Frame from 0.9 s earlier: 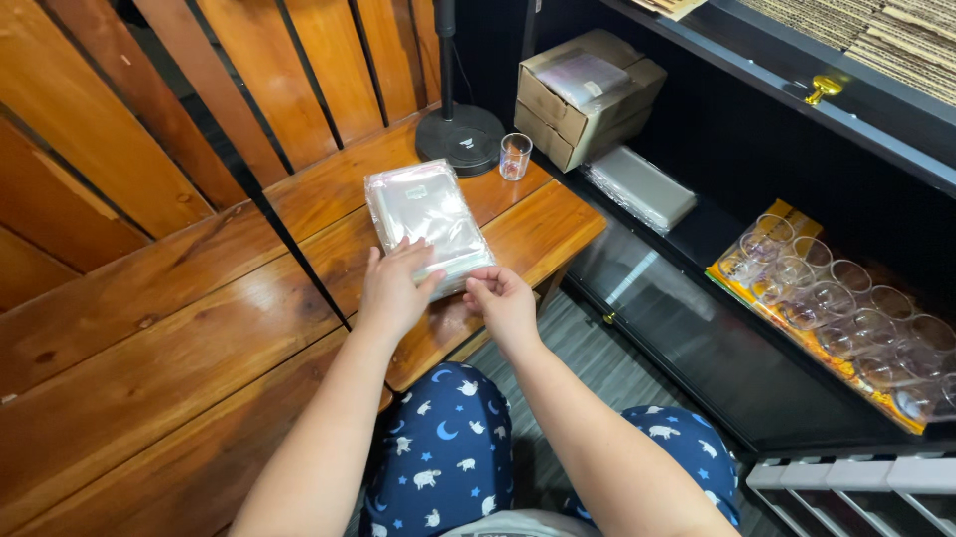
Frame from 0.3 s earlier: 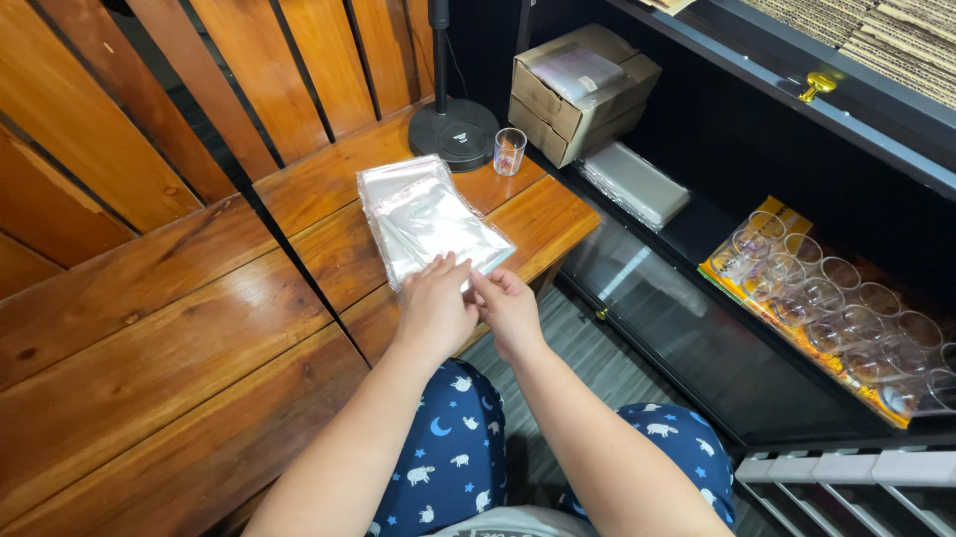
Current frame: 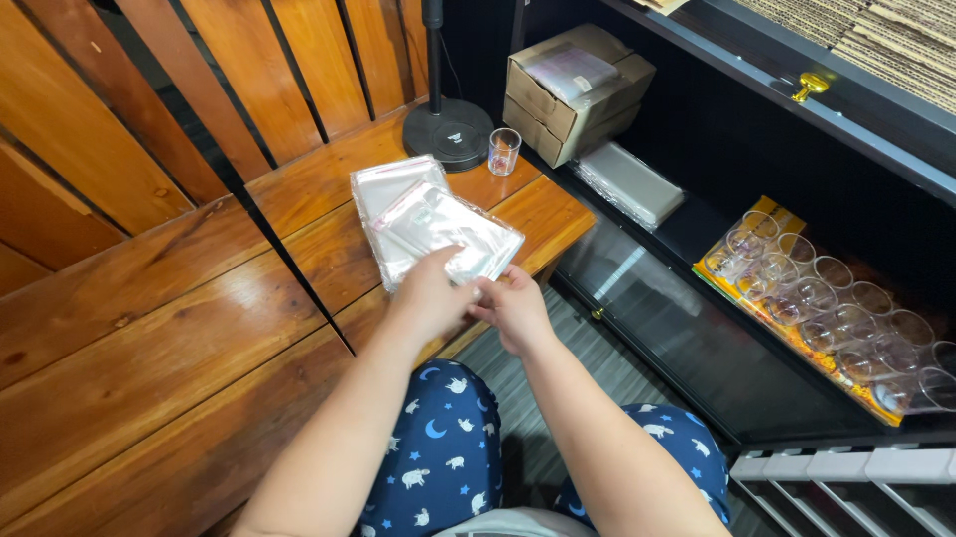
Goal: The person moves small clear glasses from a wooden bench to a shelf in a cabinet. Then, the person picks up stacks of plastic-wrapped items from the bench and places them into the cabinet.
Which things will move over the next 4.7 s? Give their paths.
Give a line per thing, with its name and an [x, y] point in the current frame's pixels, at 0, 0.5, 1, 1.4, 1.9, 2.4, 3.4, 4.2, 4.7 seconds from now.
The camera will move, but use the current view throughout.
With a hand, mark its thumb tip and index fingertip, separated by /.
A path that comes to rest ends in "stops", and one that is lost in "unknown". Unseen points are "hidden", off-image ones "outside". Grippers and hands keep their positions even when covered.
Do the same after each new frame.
pack of clear plastic bags with pink strip and label: [445, 239] [462, 230] [461, 231] [471, 225] [581, 197] [642, 179] stops
left hand: [479, 294]/[463, 254] [432, 246]/[396, 215] [399, 233]/[386, 220] [412, 230]/[398, 215] [524, 186]/[507, 179] [590, 170]/[579, 173] [589, 174]/[580, 176] [426, 235]/[424, 225] [430, 294]/[430, 264]
right hand: [473, 277]/[481, 267] [503, 267]/[510, 264] [511, 266]/[516, 262] [517, 270]/[523, 264] [611, 258]/[620, 250] [668, 233]/[677, 230] [676, 218]/[685, 225] [522, 265]/[523, 264] [470, 290]/[471, 288]

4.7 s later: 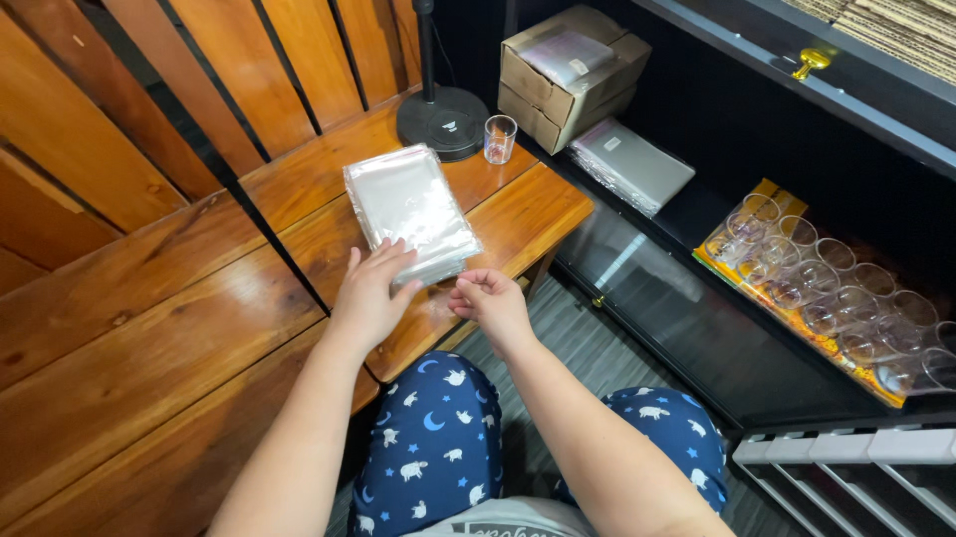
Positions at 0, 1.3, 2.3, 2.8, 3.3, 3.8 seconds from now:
pack of clear plastic bags with red strip: [412, 210] [430, 240] [437, 241] [469, 210] [617, 169] [647, 148]
left hand: [419, 285]/[418, 255] [355, 259]/[346, 249] [368, 260]/[358, 252] [396, 233]/[381, 221] [546, 168]/[537, 159] [583, 138]/[581, 131]
right hand: [459, 281]/[461, 278] [488, 272]/[495, 260] [499, 271]/[503, 264] [533, 254]/[539, 242] [662, 230]/[674, 220] [681, 194]/[692, 187]

